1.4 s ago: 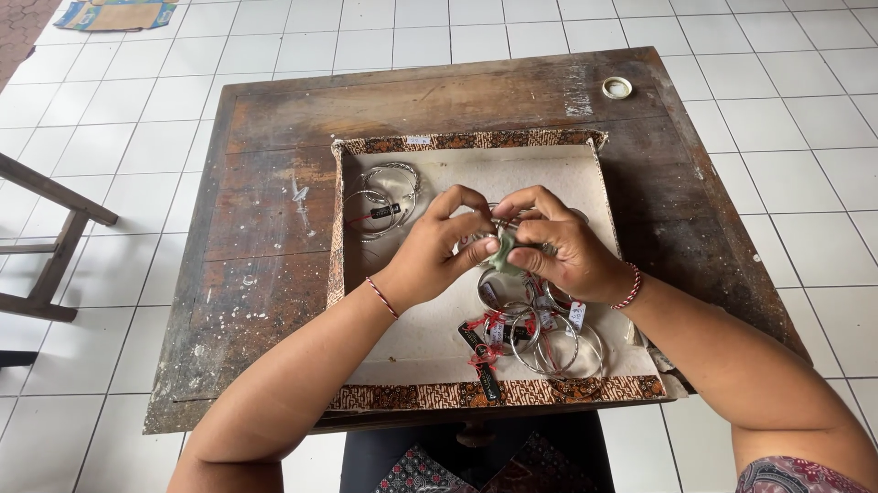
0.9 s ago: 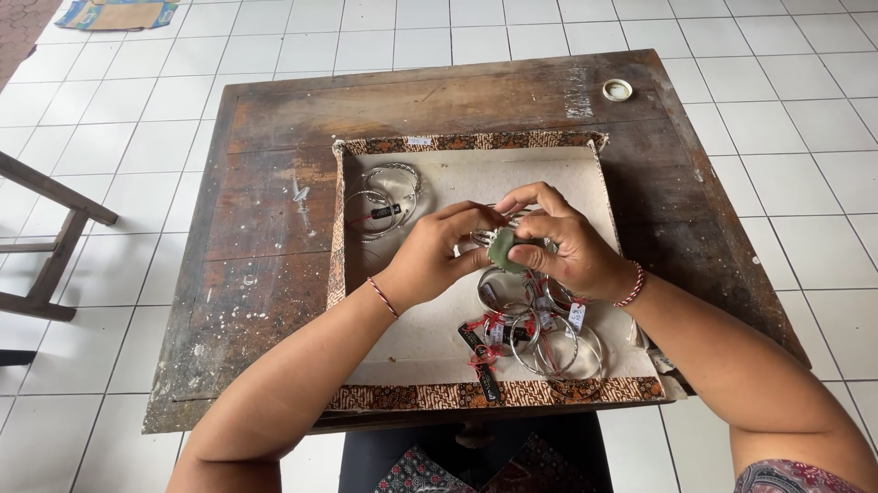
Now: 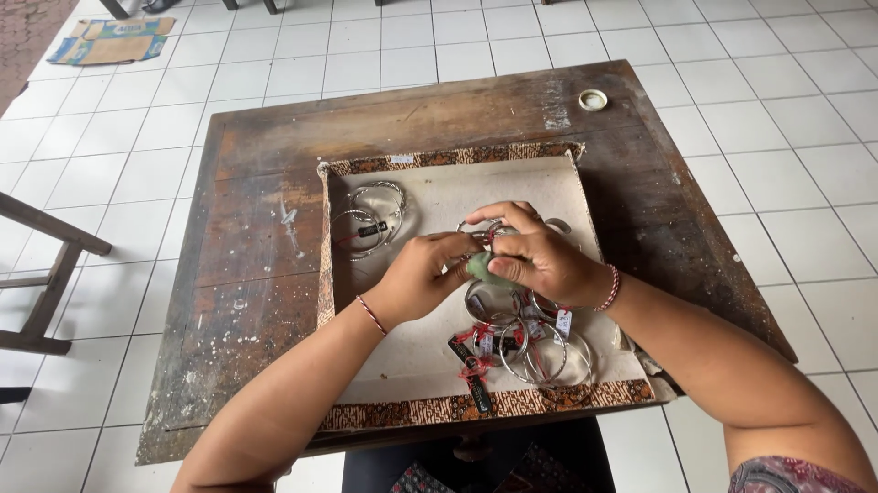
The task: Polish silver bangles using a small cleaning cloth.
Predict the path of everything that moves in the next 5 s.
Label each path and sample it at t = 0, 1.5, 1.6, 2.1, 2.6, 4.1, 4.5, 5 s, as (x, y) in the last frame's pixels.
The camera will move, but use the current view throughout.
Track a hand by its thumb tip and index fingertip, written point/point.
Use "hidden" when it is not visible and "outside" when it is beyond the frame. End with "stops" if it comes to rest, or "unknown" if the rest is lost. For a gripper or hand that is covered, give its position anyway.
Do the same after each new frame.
small green polishing cloth: (483, 267) (488, 270) (504, 261) (505, 259) (495, 261) (490, 253) (494, 263) (496, 265)
left hand: (482, 263)/(482, 257) (476, 252)/(474, 263) (468, 243)/(467, 264) (464, 238)/(463, 264) (454, 229)/(473, 242) (465, 236)/(478, 222) (477, 253)/(483, 235) (482, 265)/(486, 239)
right hand: (488, 264)/(509, 279) (495, 271)/(510, 279) (505, 261)/(514, 271) (506, 258)/(518, 268) (507, 251)/(495, 253) (501, 255)/(504, 259) (500, 255)/(520, 268) (501, 257)/(523, 269)

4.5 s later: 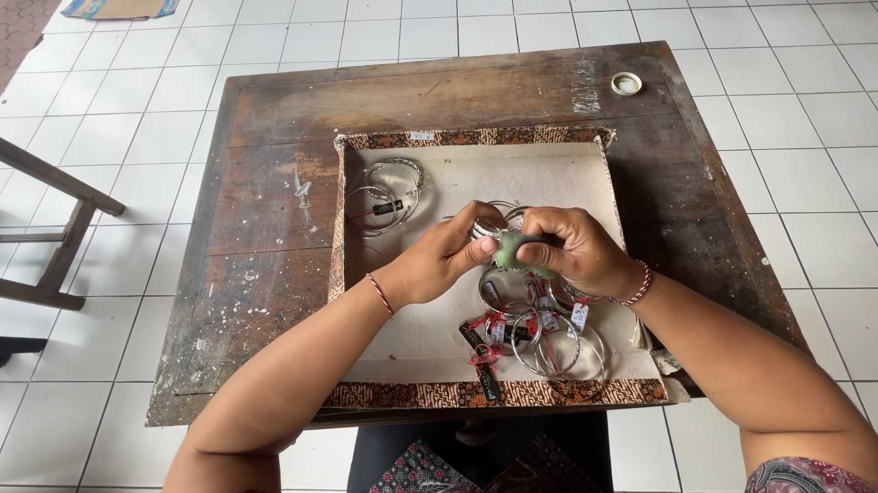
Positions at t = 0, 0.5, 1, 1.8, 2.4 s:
right hand: (519, 242)/(538, 257) (520, 244)/(542, 258) (519, 245)/(530, 248) (516, 250)/(523, 245) (519, 251)/(523, 259)

